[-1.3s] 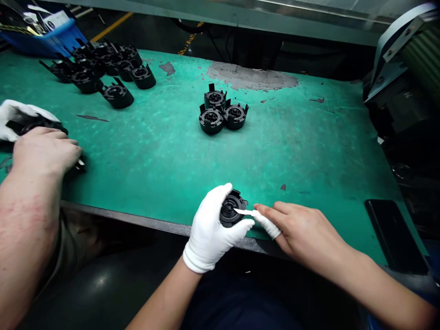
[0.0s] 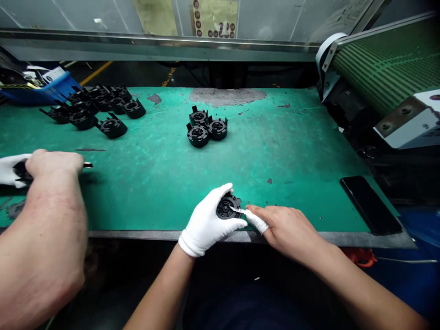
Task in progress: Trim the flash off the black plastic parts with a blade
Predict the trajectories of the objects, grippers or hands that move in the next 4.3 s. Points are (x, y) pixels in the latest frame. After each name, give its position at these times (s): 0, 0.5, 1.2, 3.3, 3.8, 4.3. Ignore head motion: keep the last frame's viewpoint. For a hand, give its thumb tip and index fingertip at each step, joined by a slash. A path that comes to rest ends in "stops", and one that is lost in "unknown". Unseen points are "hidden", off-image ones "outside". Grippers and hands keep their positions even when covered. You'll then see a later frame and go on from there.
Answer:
round black plastic part: (228, 206) (231, 208) (230, 209) hidden hidden (229, 197)
small metal trimming blade: (241, 211) (245, 211) (255, 204) hidden hidden (249, 194)
right hand: (262, 220)/(247, 208) (266, 222)/(250, 207) (275, 219)/(260, 206) unknown

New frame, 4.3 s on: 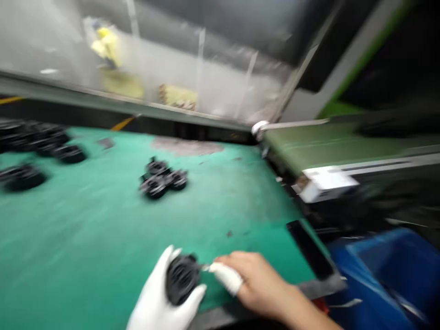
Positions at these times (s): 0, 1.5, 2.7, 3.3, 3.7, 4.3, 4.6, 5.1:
round black plastic part: (183, 279) (182, 289) stops
small metal trimming blade: (207, 268) (203, 278) (197, 287) (201, 291) (196, 296) (204, 271) (205, 269) (210, 282)
left hand: (200, 274)/(179, 248) (203, 301)/(174, 262) (207, 306)/(174, 261) (208, 309)/(175, 262) (206, 307)/(176, 261) (207, 305)/(177, 263) stops
right hand: (225, 284)/(211, 275) (217, 287)/(204, 286) (217, 309)/(210, 316) (222, 318)/(213, 321) (213, 320)/(207, 328) (226, 273)/(210, 268) (229, 270)/(213, 268) (234, 294)/(216, 289)

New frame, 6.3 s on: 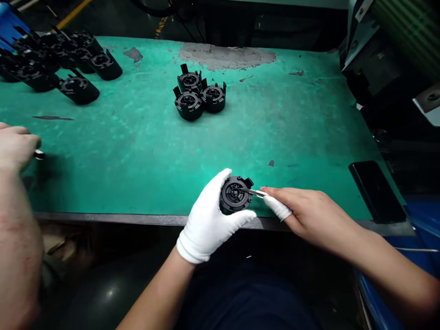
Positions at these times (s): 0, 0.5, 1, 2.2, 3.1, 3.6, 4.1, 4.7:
round black plastic part: (236, 195) (235, 195) (236, 195) (237, 198) (230, 205) (231, 204) (237, 201) (237, 201)
small metal trimming blade: (256, 192) (255, 201) (256, 201) (258, 207) (245, 202) (252, 206) (259, 210) (266, 200)
left hand: (255, 213)/(228, 171) (255, 214)/(230, 173) (257, 216)/(230, 175) (257, 218)/(233, 177) (258, 215)/(234, 191) (255, 213)/(241, 195) (258, 213)/(226, 190) (259, 216)/(233, 185)
right hand: (279, 205)/(260, 192) (280, 219)/(256, 204) (282, 220)/(260, 202) (283, 222)/(260, 207) (281, 214)/(261, 197) unknown

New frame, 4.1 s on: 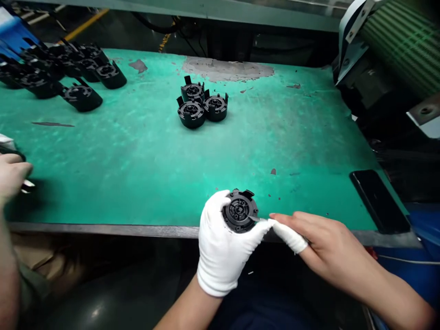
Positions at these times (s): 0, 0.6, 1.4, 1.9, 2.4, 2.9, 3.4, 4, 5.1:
round black plastic part: (240, 211) (240, 212) (235, 203) (236, 210) (236, 212) (236, 213) (237, 212) (236, 212) (220, 209)
small metal trimming blade: (263, 220) (269, 210) (255, 209) (264, 204) (252, 226) (252, 223) (254, 222) (251, 225) (251, 211)
left hand: (262, 224)/(229, 199) (264, 227)/(236, 195) (248, 226)/(235, 181) (255, 228)/(232, 189) (257, 230)/(227, 192) (257, 231)/(226, 193) (260, 233)/(226, 193) (258, 231)/(228, 192) (240, 225)/(203, 181)
right hand: (288, 230)/(269, 217) (294, 225)/(276, 213) (288, 213)/(265, 203) (290, 220)/(270, 209) (286, 246)/(257, 226) (283, 243)/(256, 225) (279, 240)/(255, 225) (286, 244)/(256, 229) (275, 219)/(256, 211)

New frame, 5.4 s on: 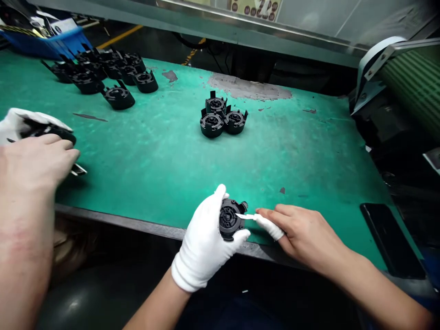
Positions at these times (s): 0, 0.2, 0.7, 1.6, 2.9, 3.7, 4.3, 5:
small metal trimming blade: (248, 216) (249, 216) (246, 214) (254, 225) (261, 228) (240, 264) (259, 242) (277, 221)
left hand: (243, 231)/(222, 189) (243, 229)/(223, 188) (249, 224)/(223, 190) (245, 231)/(232, 189) (252, 235)/(235, 195) (249, 232)/(222, 203) (216, 223)/(194, 181) (238, 229)/(217, 184)
right hand: (273, 226)/(255, 215) (271, 225)/(255, 214) (267, 225)/(254, 214) (282, 245)/(258, 225) (270, 247)/(262, 254) (255, 276)/(238, 297) (282, 238)/(268, 227) (267, 228)/(258, 210)

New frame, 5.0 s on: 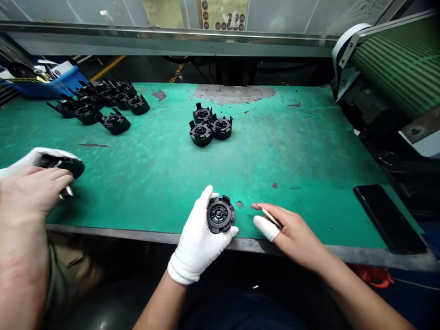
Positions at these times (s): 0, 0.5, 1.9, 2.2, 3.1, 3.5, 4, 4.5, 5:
round black plastic part: (220, 215) (247, 272) (242, 246) (240, 247) (230, 254) (228, 254) (228, 252) (231, 253) (228, 258)
small metal trimming blade: (269, 216) (282, 273) (249, 246) (264, 261) (245, 258) (242, 258) (240, 248) (241, 250) (239, 253)
left hand: (234, 228)/(210, 189) (230, 268)/(225, 222) (245, 261)/(236, 231) (239, 255)/(234, 233) (232, 257)/(233, 240) (233, 257)/(236, 251) (234, 257)/(236, 251) (237, 256)/(239, 255) (234, 259)/(237, 260)
right hand: (261, 224)/(252, 209) (256, 288)/(253, 253) (258, 250)/(252, 268) (260, 265)/(251, 257) (260, 266)/(238, 278) (250, 262)/(234, 267) (249, 255)/(240, 270) (249, 254)/(241, 273) (248, 261)/(242, 281)

